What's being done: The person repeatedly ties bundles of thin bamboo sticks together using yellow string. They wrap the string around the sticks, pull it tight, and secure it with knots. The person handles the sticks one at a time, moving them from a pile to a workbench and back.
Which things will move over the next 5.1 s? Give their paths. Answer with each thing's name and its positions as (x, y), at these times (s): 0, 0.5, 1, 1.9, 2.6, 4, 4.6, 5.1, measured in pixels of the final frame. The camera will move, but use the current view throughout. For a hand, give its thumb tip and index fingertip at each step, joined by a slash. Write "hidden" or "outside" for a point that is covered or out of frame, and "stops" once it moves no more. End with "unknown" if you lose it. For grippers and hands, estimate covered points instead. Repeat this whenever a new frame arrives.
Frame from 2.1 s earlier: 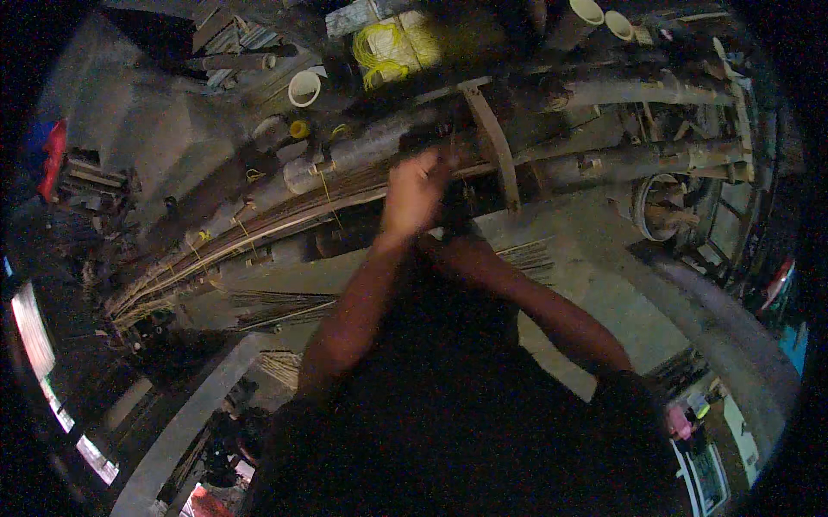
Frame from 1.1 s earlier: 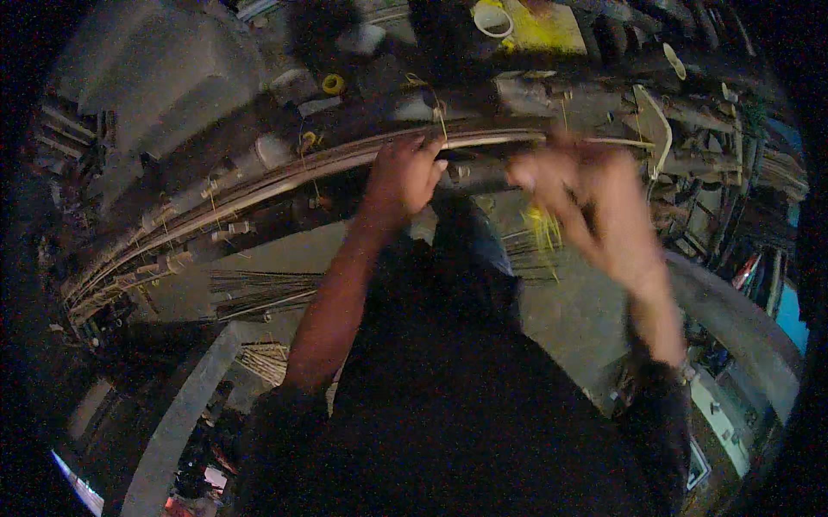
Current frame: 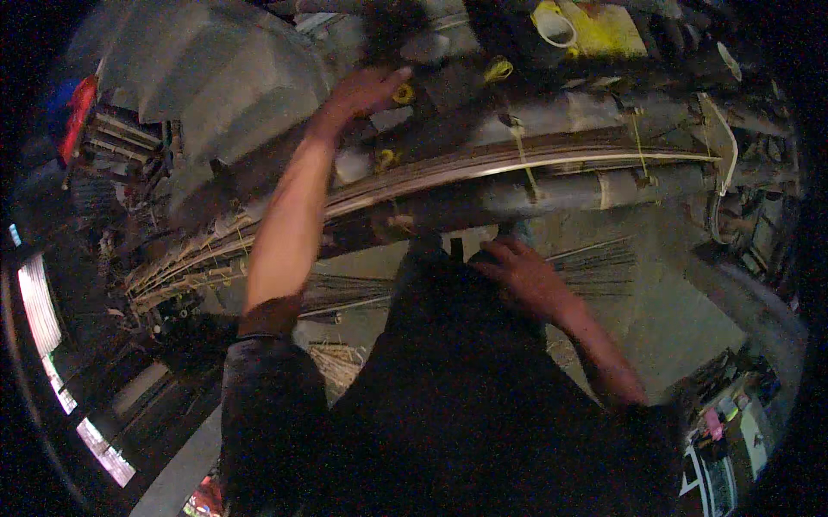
yellow string: (388, 174) (425, 189) (397, 201) (368, 161) (406, 198) (370, 207) stops
yellow string: (292, 222) (292, 222) (292, 222) (292, 222) hidden (302, 248) (398, 222) (276, 238)
left hand: (425, 72)/(417, 82) (423, 114)/(419, 119) (393, 114)/(377, 111) (408, 194)/(405, 183) (401, 106)/(395, 107) (309, 229)/(313, 222) (254, 150)/(263, 146) (177, 228)/(186, 220)
right hand: (492, 278)/(475, 256) (443, 265)/(439, 261) (430, 252)/(432, 269) (347, 124)/(362, 110) (390, 279)/(382, 263) (310, 290)/(305, 274) (533, 371)/(533, 359) (227, 315)/(229, 309)

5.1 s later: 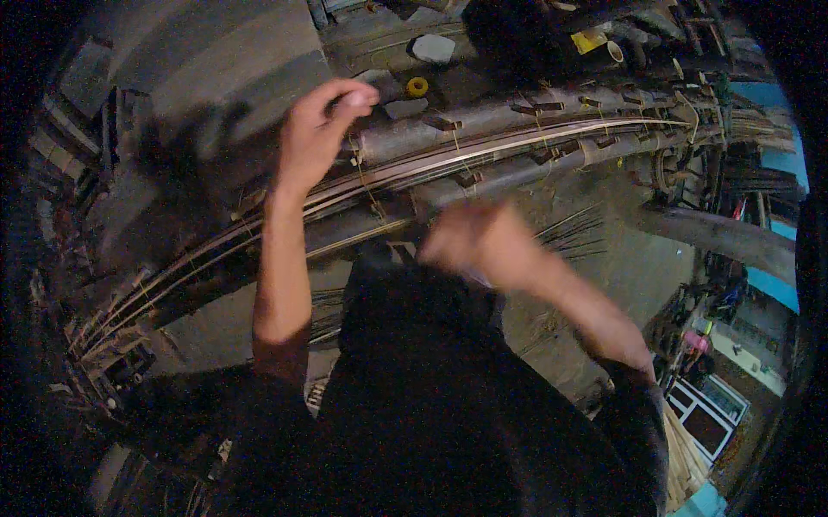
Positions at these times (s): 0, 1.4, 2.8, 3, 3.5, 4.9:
yellow string: (369, 191) (447, 180) hidden (461, 153) (461, 153) hidden
yellow string: (248, 233) (248, 233) (378, 171) (381, 212) (379, 162) (395, 178)
yellow string: hidden (250, 231) (250, 231) (250, 231) (250, 231) (286, 218)
left hand: (358, 96)/(364, 94) (458, 145)/(452, 154) (372, 192)/(366, 190) (362, 191)/(365, 185) (322, 96)/(320, 93) (261, 136)/(267, 141)
right hand: (441, 258)/(432, 252) (430, 258)/(419, 251) (305, 113)/(302, 104) (362, 267)/(357, 259) (357, 319)/(333, 290) (323, 296)/(317, 288)

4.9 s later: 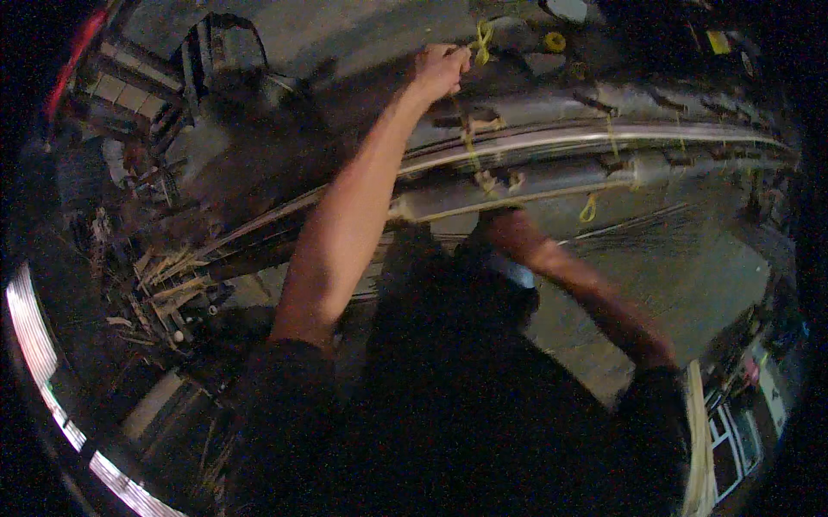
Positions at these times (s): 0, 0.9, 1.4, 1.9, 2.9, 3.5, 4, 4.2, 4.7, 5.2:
yellow string: (471, 149) (459, 160) (448, 170) (448, 170) (448, 170) hidden hidden hidden hidden hidden
yellow string: hidden (311, 189) (360, 196) (319, 213) (319, 213) (319, 213) hidden hidden hidden hidden
yellow string: hidden (276, 221) (276, 221) (276, 221) (273, 227) (254, 241) (254, 241) (254, 241) (254, 241) hidden
yellow string: hidden (220, 252) (220, 252) (220, 252) (220, 252) (220, 252) (226, 212) (264, 170) (307, 191) (410, 181)
left hand: (459, 51)/(454, 59) (376, 171)/(370, 165) (361, 88)/(361, 112) (267, 214)/(270, 203) (276, 135)/(286, 148) (151, 244)/(156, 230) (236, 244)/(235, 234) (219, 248)/(220, 245) (198, 187)/(206, 192) (183, 263)/(190, 259)
right hand: (494, 241)/(486, 231) (287, 135)/(281, 112) (387, 271)/(380, 260) (296, 281)/(297, 265) (302, 292)/(291, 283) (271, 305)/(280, 278) (162, 265)/(160, 246) (178, 253)/(178, 239) (230, 263)/(230, 252) (273, 328)/(277, 322)

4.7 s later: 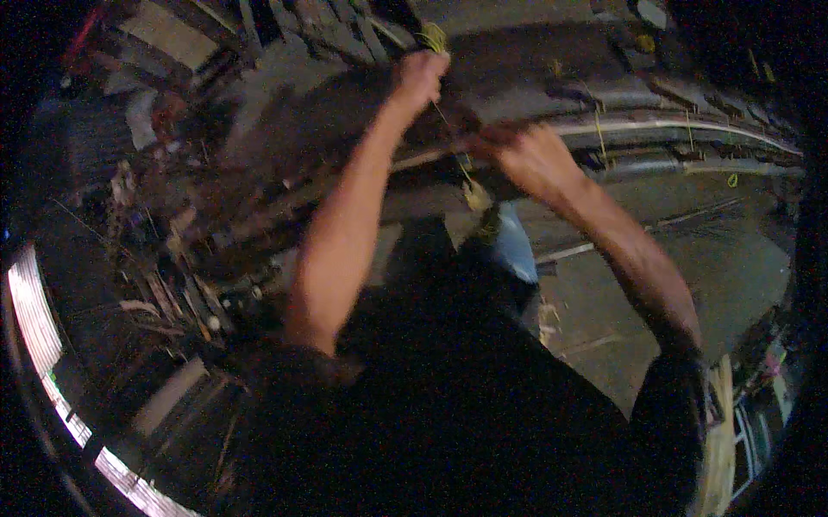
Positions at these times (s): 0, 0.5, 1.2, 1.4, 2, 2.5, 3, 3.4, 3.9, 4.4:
yellow string: (453, 140) (547, 151) (547, 151) (547, 151) (547, 151) (547, 151) hidden hidden hidden hidden
yellow string: hidden hidden (298, 191) (316, 142) (355, 182) (335, 185) (335, 185) (335, 185) (335, 185) hidden
yellow string: hidden hidden hidden (261, 217) (261, 217) (261, 217) (239, 192) (283, 225) (300, 189) hidden
left hand: (442, 58)/(442, 71) (337, 175)/(340, 176) (368, 184)/(362, 163) (378, 167)/(378, 157) (343, 90)/(345, 118) (230, 140)/(247, 130) (289, 201)/(294, 194) (286, 199)/(290, 193) (319, 99)/(317, 112) (259, 211)/(261, 202)
right hand: (493, 169)/(488, 155) (471, 284)/(475, 276) (340, 214)/(336, 186) (274, 138)/(280, 113) (384, 267)/(388, 266) (372, 292)/(370, 276) (198, 186)/(209, 176) (280, 246)/(287, 241) (324, 258)/(322, 250) (200, 240)/(200, 228)

